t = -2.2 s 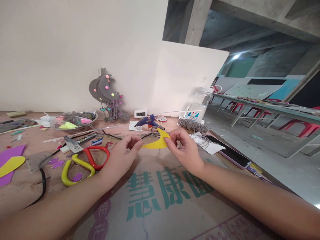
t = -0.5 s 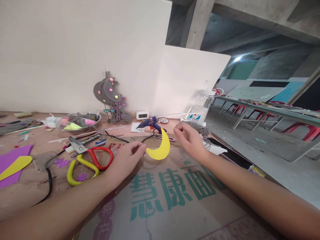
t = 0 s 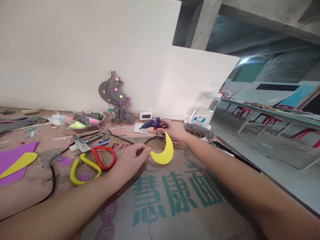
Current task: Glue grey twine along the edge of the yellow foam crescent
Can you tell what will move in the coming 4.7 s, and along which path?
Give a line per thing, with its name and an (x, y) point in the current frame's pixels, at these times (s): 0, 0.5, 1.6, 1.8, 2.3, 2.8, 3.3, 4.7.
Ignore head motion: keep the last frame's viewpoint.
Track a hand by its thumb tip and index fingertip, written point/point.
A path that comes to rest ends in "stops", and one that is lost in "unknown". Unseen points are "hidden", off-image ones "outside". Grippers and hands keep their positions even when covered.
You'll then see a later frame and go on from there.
blue hot glue gun: (154, 123) (167, 117) (174, 151) stops
left hand: (151, 148)/(150, 157) (151, 147)/(149, 157) (148, 144)/(146, 150) stops
right hand: (158, 130)/(158, 123) (162, 124)/(164, 127) (170, 157)/(170, 158) (170, 157)/(168, 155) (169, 159)/(166, 153) stops

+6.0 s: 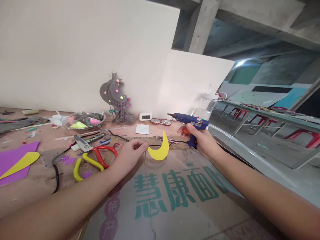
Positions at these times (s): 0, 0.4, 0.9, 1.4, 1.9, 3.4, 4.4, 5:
yellow foam crescent: (162, 153) (162, 153) (161, 150) (159, 147) (159, 153) (166, 174) (162, 175) (161, 175)
blue hot glue gun: (190, 121) (156, 119) (154, 125) stops
strand of grey twine: (150, 167) (150, 165) (149, 164) (148, 161) (157, 149) (157, 149) (160, 152) (159, 152)
left hand: (148, 143)/(146, 149) (149, 143)/(147, 149) (147, 142)/(146, 148) (146, 141)/(144, 148) (147, 143)/(145, 149) (153, 149)/(152, 153) (157, 155)/(155, 161) (157, 154)/(155, 159)
right hand: (186, 124)/(182, 130) (155, 124)/(156, 125) (170, 125)/(170, 128) (151, 176)/(151, 169) (164, 151)/(158, 144) (163, 148)/(155, 145) (161, 153)/(161, 159) (160, 154)/(160, 160)

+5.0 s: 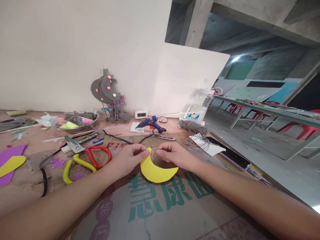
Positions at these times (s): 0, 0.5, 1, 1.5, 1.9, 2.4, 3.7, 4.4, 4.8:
right hand: (155, 152)/(155, 158) (158, 146)/(154, 144) (155, 149)/(156, 153) (158, 145)/(158, 153) (155, 149)/(156, 154) (157, 146)/(157, 155) (154, 156)/(155, 160) (155, 152)/(152, 154) (157, 147)/(155, 150)

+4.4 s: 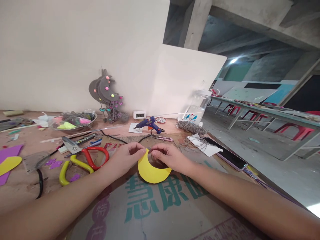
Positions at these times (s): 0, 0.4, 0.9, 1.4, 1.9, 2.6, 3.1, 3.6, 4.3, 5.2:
yellow foam crescent: (151, 174) (152, 178) (151, 182) (152, 180) (152, 180) (152, 180) (153, 180) (152, 178) (152, 179) (151, 175)
strand of grey twine: (150, 152) (153, 152) (151, 156) (152, 152) (162, 147) (163, 143) (162, 147) (152, 150) (150, 152) (150, 153)
left hand: (146, 149)/(146, 154) (148, 152)/(147, 157) (149, 155)/(148, 160) (148, 154)/(148, 158) (149, 154)/(148, 159) (149, 153)/(147, 159) (150, 153)/(148, 159) (148, 153)/(147, 158) (148, 154)/(147, 158) (147, 151)/(147, 155)
right hand: (152, 153)/(149, 155) (155, 147)/(153, 150) (152, 152)/(153, 156) (154, 149)/(154, 157) (172, 120)/(170, 128) (177, 109)/(176, 110) (167, 121)/(167, 126) (155, 143)/(152, 145) (152, 149)/(153, 157) (151, 154)/(152, 157)

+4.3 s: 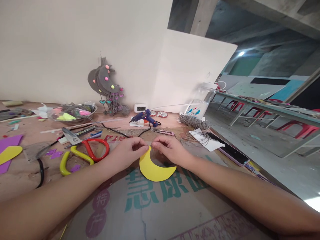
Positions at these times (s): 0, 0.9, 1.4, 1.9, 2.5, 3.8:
yellow foam crescent: (153, 171) (152, 168) (152, 168) (153, 167) (158, 167) (143, 164)

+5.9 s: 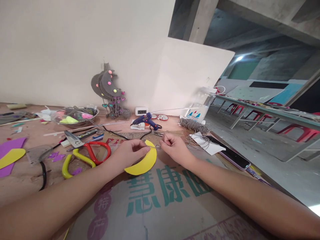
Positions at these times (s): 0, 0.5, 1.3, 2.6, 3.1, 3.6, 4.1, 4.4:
blue hot glue gun: (145, 119) (145, 119) (149, 115) (174, 147) stops
strand of grey twine: (158, 146) (145, 187) (144, 185) (144, 189) stops
right hand: (161, 142)/(171, 145) (167, 129)/(164, 124) (148, 120)/(149, 119) (168, 153)/(172, 154) (166, 155)/(166, 150) stops

